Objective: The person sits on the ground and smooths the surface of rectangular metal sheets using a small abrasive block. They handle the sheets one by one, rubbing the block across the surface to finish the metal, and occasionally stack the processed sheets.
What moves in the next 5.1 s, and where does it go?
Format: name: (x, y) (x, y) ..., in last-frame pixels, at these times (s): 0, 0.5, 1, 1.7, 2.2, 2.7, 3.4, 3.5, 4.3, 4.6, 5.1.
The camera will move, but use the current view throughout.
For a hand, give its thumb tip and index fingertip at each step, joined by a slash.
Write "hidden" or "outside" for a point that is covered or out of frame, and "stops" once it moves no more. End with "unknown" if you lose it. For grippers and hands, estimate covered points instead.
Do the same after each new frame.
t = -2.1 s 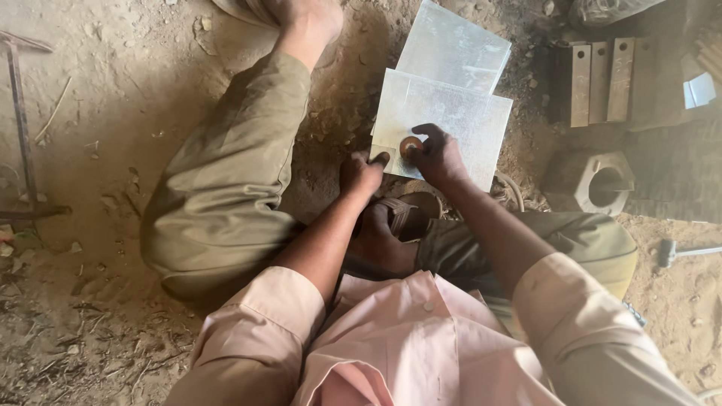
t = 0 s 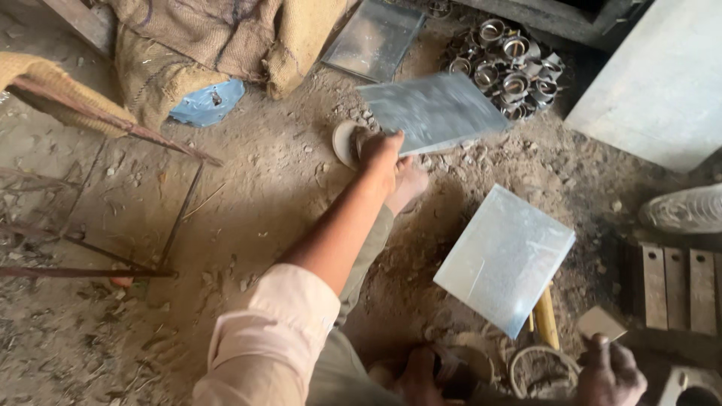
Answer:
rectangular metal sheet: (434, 113) (363, 29) (364, 45) (403, 108) stops
small square metal piece: (601, 325) hidden hidden (545, 318) (494, 328) (500, 314) (497, 322) (499, 326) (564, 331) (583, 327) (533, 308)
left hand: (402, 132)/(401, 134) (367, 51)/(366, 54) (376, 59)/(367, 79) (413, 271)/(404, 244) outside/(444, 398) (431, 403)/(428, 389) (441, 391)/(432, 365) (442, 390)/(432, 365) (457, 356)/(453, 346) (455, 251)/(440, 238) (450, 263)/(437, 250)

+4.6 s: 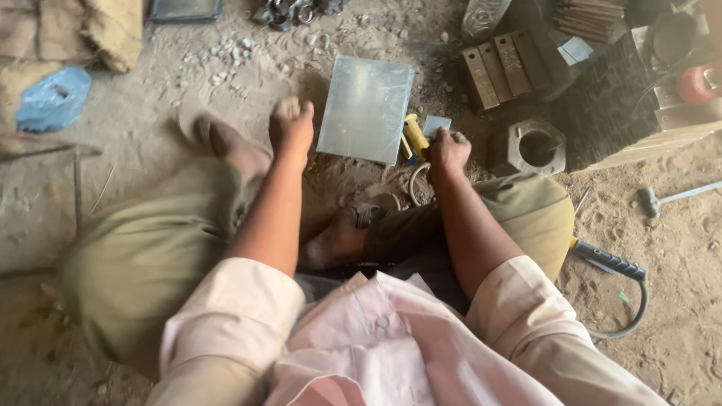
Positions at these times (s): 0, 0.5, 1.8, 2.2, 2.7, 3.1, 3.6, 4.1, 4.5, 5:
small square metal piece: (437, 126) (408, 136) (421, 148) (419, 149) (415, 149) (414, 147) (416, 148) (414, 152) (413, 150) (413, 157)
left hand: (308, 103)/(298, 101) (336, 133)/(326, 130) (333, 141)/(331, 140) (335, 141)/(332, 141) (334, 134)/(323, 134) (334, 135)/(328, 132) stops
right hand: (442, 127)/(438, 134) (414, 137)/(412, 139) (426, 149)/(428, 149) (424, 152)/(427, 150) (418, 148)/(422, 150) (416, 147)/(419, 150) (419, 148)/(423, 149) (419, 152)/(422, 153) (418, 150)/(420, 151) (417, 157)/(421, 166)

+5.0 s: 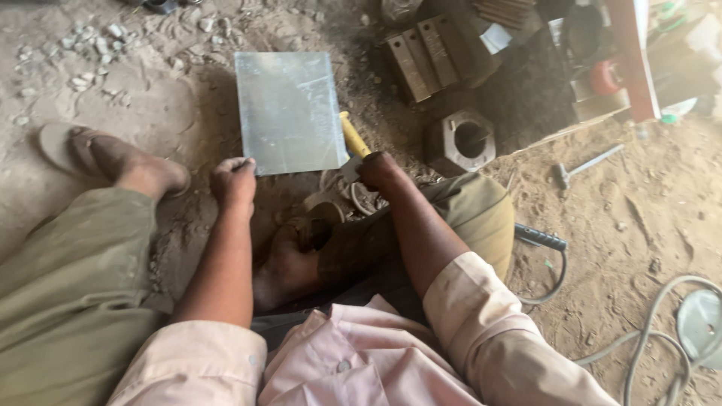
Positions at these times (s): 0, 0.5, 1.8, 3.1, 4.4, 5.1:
small square metal piece: (352, 169) (355, 170) (367, 141) (274, 179) (268, 180) (275, 177)
left hand: (251, 159)/(248, 161) (255, 152)/(248, 157) (272, 179)/(268, 182) (263, 192)/(261, 182) (262, 199)/(258, 192) (264, 213)/(257, 196)
right hand: (356, 169)/(361, 177) (357, 169)/(359, 176) (369, 144)/(369, 150) (288, 176)/(289, 173) (280, 195)/(275, 166) (295, 179)/(302, 153)

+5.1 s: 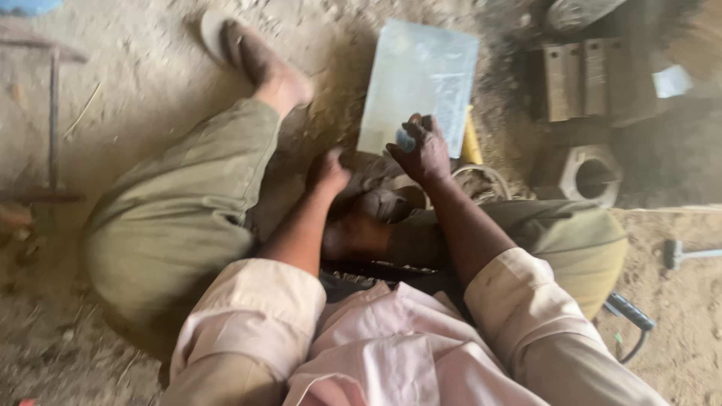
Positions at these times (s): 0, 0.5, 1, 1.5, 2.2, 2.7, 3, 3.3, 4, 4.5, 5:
small square metal piece: (371, 141) (371, 141) hidden hidden (372, 144) (366, 140) (364, 138) (359, 134) stops
small tool with round copper-colored head: hidden hidden hidden hidden (454, 145) (403, 131) (377, 118) (362, 117) (360, 117) (381, 131) (374, 144)
left hand: (342, 170)/(341, 152) (373, 199)/(368, 188) (428, 147)/(422, 139) (401, 121)/(369, 105) (361, 143)/(344, 140) (370, 135)/(359, 143) (368, 134)/(359, 142) (364, 130)/(359, 139) (365, 129)/(361, 137) stops
right hand: (389, 149)/(405, 127) (447, 147)/(454, 141) (482, 145)/(481, 138) (469, 144)/(472, 137) (451, 152)/(453, 143) (405, 135)/(407, 129) (380, 120)/(375, 115) (364, 118)/(356, 117) (369, 118)/(360, 119) (376, 135)/(383, 123) (375, 139)/(375, 135)

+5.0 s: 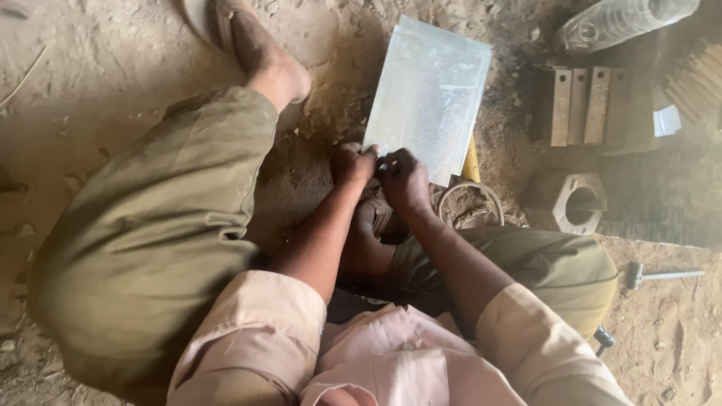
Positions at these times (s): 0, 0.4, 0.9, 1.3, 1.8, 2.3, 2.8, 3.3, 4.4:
rectangular metal sheet: (426, 105) (427, 104) (422, 101) (432, 110) (446, 116) (471, 156) (441, 133) (437, 136) (456, 138)
small tool with round copper-colored head: (385, 166) (402, 142) hidden hidden hidden hidden hidden hidden hidden
left hand: (380, 145)/(373, 154) (382, 145)/(376, 148) (383, 144)/(369, 150) (384, 149)/(370, 152) (374, 144)/(370, 141) (354, 136)/(356, 132) (360, 144)/(362, 147) (373, 143)/(373, 144) (381, 157)/(370, 146)
right hand: (387, 161)/(387, 157) (400, 145)/(403, 139) (398, 186)/(396, 184) (411, 165)/(400, 176) (437, 165)/(428, 174) (521, 188)/(513, 184) (492, 160)/(494, 162) (507, 152)/(512, 151) (514, 159)/(511, 159)

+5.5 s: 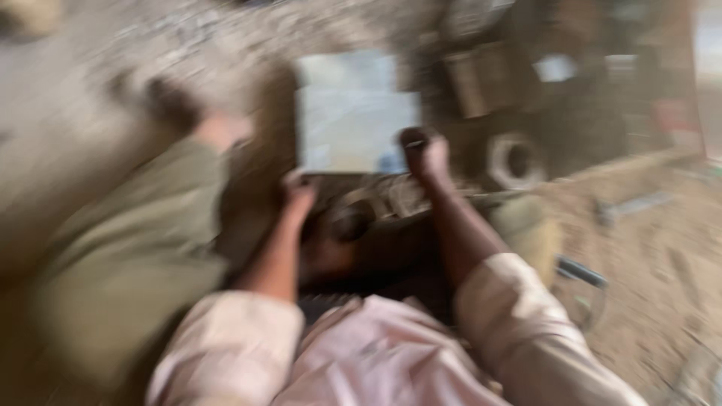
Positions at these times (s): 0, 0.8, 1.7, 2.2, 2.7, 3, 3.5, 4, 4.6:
small tool with round copper-colored head: hidden hidden hidden hidden (320, 133) (299, 138) (295, 137) (331, 141) (329, 148)
left hand: (321, 169)/(315, 165) (306, 169)/(299, 161) (303, 169)/(301, 160) (303, 160)/(297, 154) (308, 148)/(306, 161) (306, 148)/(305, 158) (306, 149)/(308, 156) (310, 148)/(302, 157) (307, 145)/(308, 159)
right hand: (404, 134)/(403, 132) (315, 168)/(323, 150) (320, 162)/(317, 143) (339, 137)/(334, 125) (323, 130)/(321, 131) (298, 135)/(296, 133) (299, 137)/(291, 138) (330, 144)/(332, 131) (323, 151)/(327, 147)

